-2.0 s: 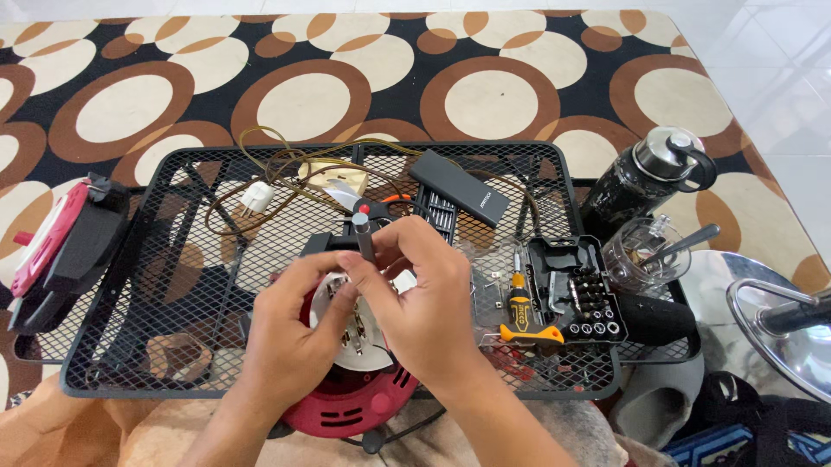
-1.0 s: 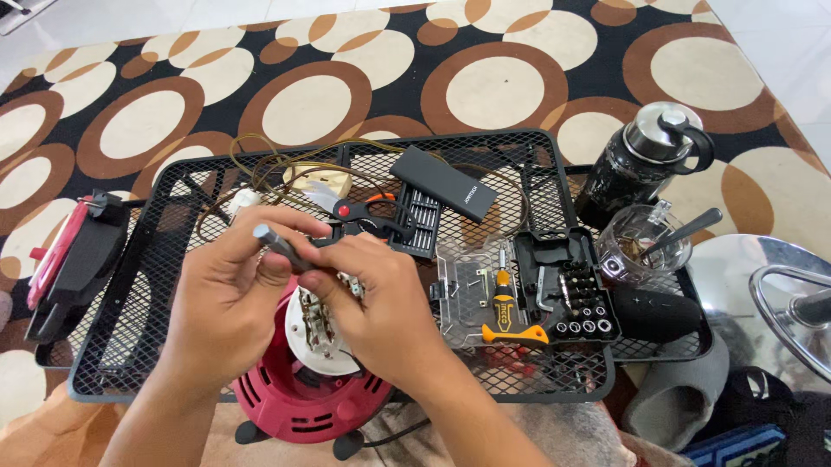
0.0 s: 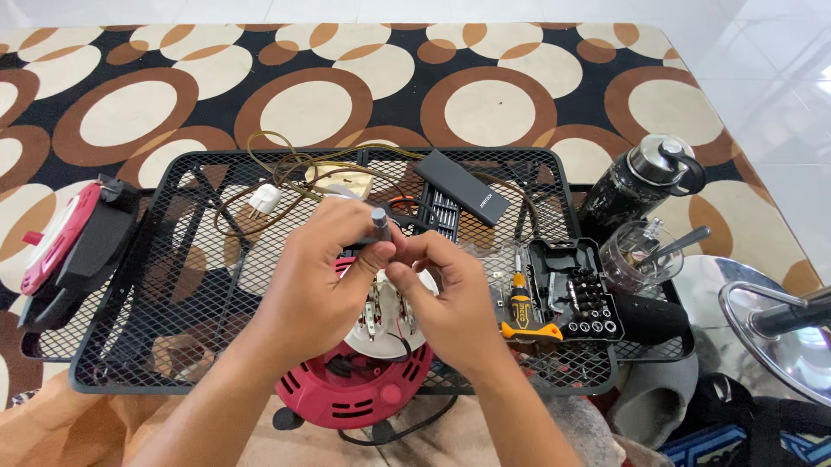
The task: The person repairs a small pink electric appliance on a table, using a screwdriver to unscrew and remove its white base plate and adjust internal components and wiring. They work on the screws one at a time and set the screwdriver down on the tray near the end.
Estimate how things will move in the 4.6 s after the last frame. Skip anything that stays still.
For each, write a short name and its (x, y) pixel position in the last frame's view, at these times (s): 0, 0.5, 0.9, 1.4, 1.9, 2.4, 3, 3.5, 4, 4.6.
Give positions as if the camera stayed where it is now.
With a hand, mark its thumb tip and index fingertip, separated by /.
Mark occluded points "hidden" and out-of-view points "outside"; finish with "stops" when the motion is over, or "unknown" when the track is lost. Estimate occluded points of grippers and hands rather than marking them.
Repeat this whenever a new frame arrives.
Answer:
gray precision screwdriver: (383, 235) (399, 240) (410, 241) (403, 234) (394, 240) (393, 244) (412, 236) (407, 243) (398, 245) (388, 243)
round white socket plate: (387, 311) (387, 311) (387, 311) (387, 311) (391, 314) (375, 318) (360, 304) (358, 305) (387, 317) (383, 316)
left hand: (390, 250)/(387, 240) (410, 260)/(413, 232) (422, 256)/(426, 245) (411, 243)/(416, 255) (388, 262)/(401, 252) (361, 374)/(375, 261) (361, 353)/(370, 258) (378, 363)/(364, 250) (390, 376)/(380, 259) (387, 373)/(374, 258)
right hand: (388, 268)/(393, 259) (398, 263)/(394, 253) (400, 261)/(405, 257) (398, 263)/(399, 263) (391, 266)/(386, 260) (386, 273)/(379, 269) (397, 262)/(393, 260) (390, 268)/(385, 265) (390, 277)/(382, 261) (378, 278)/(393, 278)

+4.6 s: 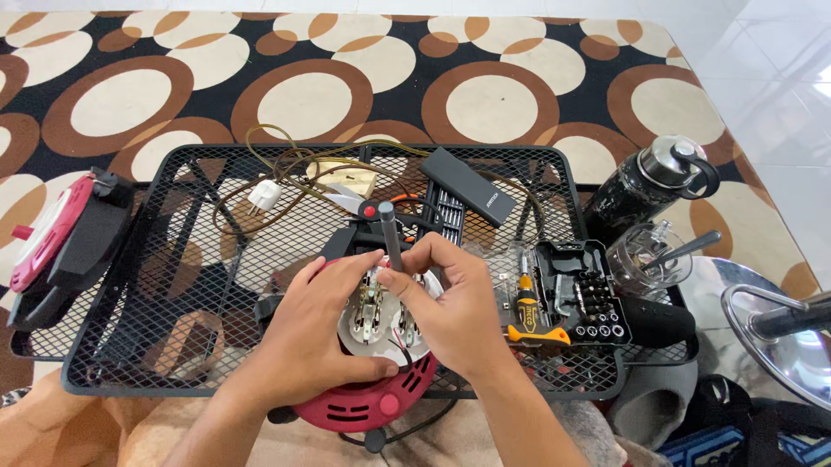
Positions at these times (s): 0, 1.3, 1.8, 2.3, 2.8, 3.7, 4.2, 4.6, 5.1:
gray precision screwdriver: (392, 241) (390, 241) (397, 241) (416, 249) (417, 254) (419, 256) (431, 246) (409, 247) (393, 255)
left hand: (390, 374)/(377, 256) (398, 301)/(372, 231) (405, 256)/(403, 248) (423, 260)/(429, 242) (405, 351)/(406, 251) (421, 357)/(410, 260) (424, 296)/(411, 249) (405, 277)/(406, 263) (402, 284)/(404, 277)
right hand: (381, 277)/(397, 277) (379, 276)/(401, 279) (406, 280)/(414, 239) (412, 251)/(389, 231) (416, 244)/(403, 232) (395, 270)/(422, 270) (403, 258)/(436, 263) (385, 264)/(421, 249) (389, 266)/(385, 256)

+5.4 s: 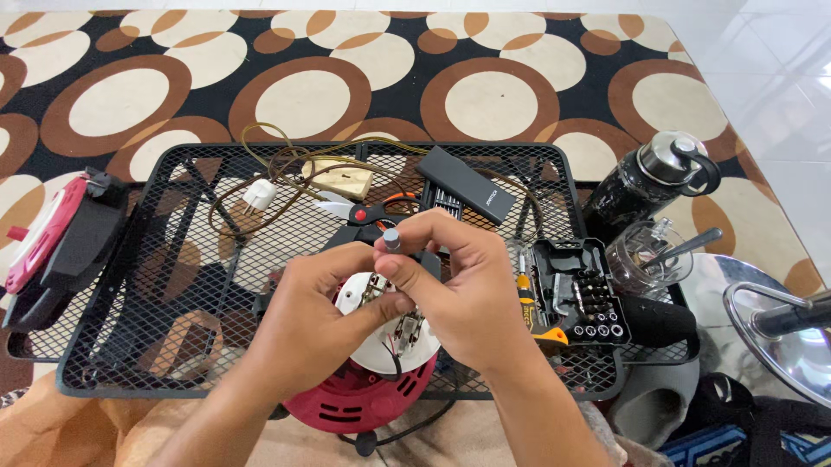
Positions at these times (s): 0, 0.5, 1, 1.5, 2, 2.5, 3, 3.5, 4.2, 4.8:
gray precision screwdriver: (392, 250) (397, 254) (404, 245) (408, 249) (402, 256) (381, 250) (393, 258) (415, 258) (406, 263) (420, 254)
left hand: (405, 302)/(403, 275) (388, 287)/(383, 289) (408, 276)/(425, 253) (410, 282)/(405, 280) (397, 282)/(408, 289) (378, 288)/(375, 268) (407, 291)/(407, 276) (410, 291)/(414, 284) (412, 294)/(417, 280) (415, 291)/(425, 267)
right hand: (375, 265)/(385, 249) (366, 267)/(406, 263) (396, 253)/(392, 248) (388, 262)/(413, 261) (404, 263)/(380, 247) (362, 269)/(379, 259) (390, 268)/(383, 259) (395, 270)/(425, 276) (396, 277)/(391, 273) (397, 264)/(418, 268)

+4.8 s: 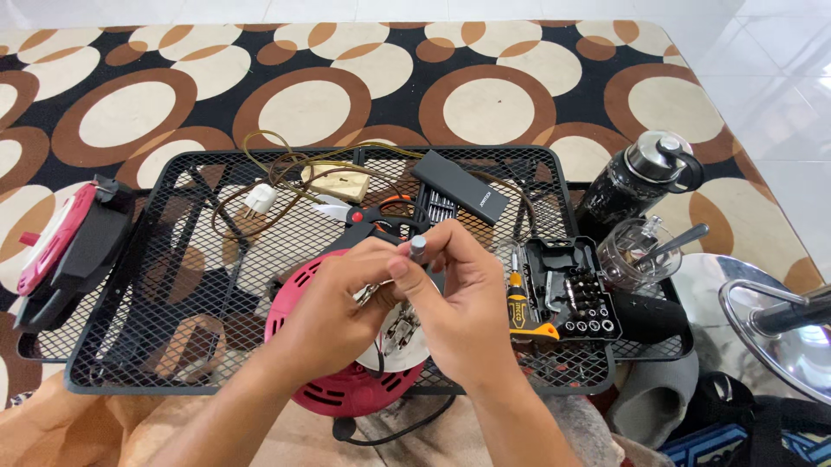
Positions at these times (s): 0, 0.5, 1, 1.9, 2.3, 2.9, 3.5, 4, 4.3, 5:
gray precision screwdriver: (415, 254) (396, 266) (391, 260) (452, 269) (462, 260) (447, 265) (541, 245) (476, 282) (470, 275) (377, 287)
round white socket plate: (392, 320) (389, 328) (387, 323) (403, 316) (401, 317) (402, 316) (374, 303) (353, 299) (359, 300) (376, 301)
left hand: (412, 290)/(421, 266) (398, 302)/(400, 283) (395, 297)/(401, 285) (354, 366)/(406, 257) (370, 373)/(405, 255) (373, 372)/(406, 255) (364, 358)/(363, 253) (346, 355)/(323, 252) (356, 354)/(336, 255) (386, 351)/(359, 262)
right hand: (393, 263)/(413, 267) (400, 270)/(388, 263) (387, 273)/(397, 268) (473, 252)/(465, 250) (478, 246)/(477, 240) (450, 254)/(451, 244) (542, 239)/(539, 250) (476, 303)/(478, 283) (473, 288)/(482, 284) (357, 295)/(356, 277)

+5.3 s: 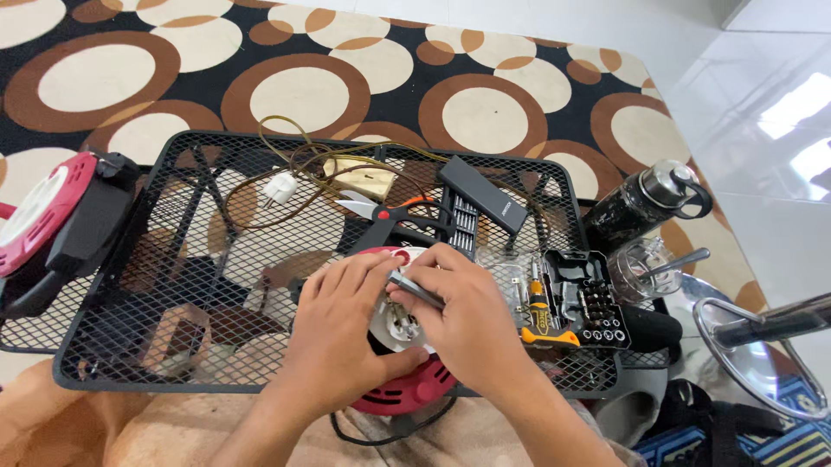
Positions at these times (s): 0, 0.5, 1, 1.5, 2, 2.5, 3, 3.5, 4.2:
gray precision screwdriver: (421, 292) (433, 288) (427, 310) (432, 309) (435, 312) (433, 285) (435, 219) (416, 247) (401, 255)
round white socket plate: (409, 301) (415, 299) (415, 299) (415, 299) (414, 299) (407, 298) (392, 300) stops
left hand: (420, 356)/(396, 259) (436, 360)/(395, 251) (435, 361)/(396, 256) (433, 358)/(404, 263) (417, 337)/(405, 286) (409, 334)/(393, 286) (388, 335)/(372, 286) (385, 334)/(368, 285) (389, 337)/(374, 282)
right hand: (399, 298)/(399, 280) (413, 299)/(418, 283) (426, 317)/(411, 298) (424, 318)/(415, 298) (427, 319)/(414, 299) (410, 286)/(413, 271) (436, 229)/(412, 216) (407, 248)/(406, 239) (391, 261)/(399, 256)

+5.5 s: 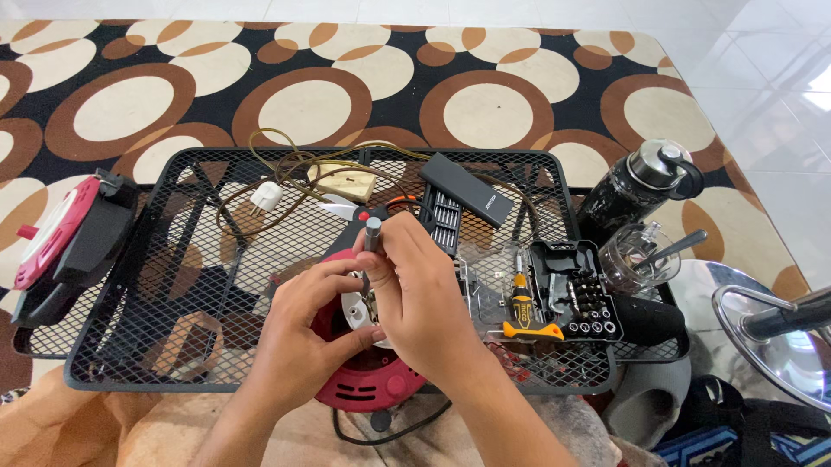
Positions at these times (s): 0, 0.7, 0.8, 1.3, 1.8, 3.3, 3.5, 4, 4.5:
gray precision screwdriver: (371, 244) (371, 255) (377, 251) (379, 250) (382, 255) (347, 257) (327, 270) (330, 274) (343, 257)
round white socket plate: (383, 300) (394, 300) (396, 300) (391, 303) (394, 305) (397, 306) (401, 298) stops
left hand: (379, 335)/(355, 292) (385, 327)/(376, 278) (384, 328)/(377, 275) (376, 333)/(372, 271) (371, 316)/(374, 275) (354, 291)/(354, 278) (336, 296)/(328, 298) (333, 295)/(348, 285) (357, 278)/(361, 269)
right hand: (362, 249)/(369, 252) (362, 264)/(381, 258) (366, 263)/(385, 257) (363, 269)/(374, 261) (366, 272)/(377, 269) (350, 269)/(351, 251) (328, 283)/(332, 263) (318, 291)/(330, 262) (343, 272)/(348, 252)

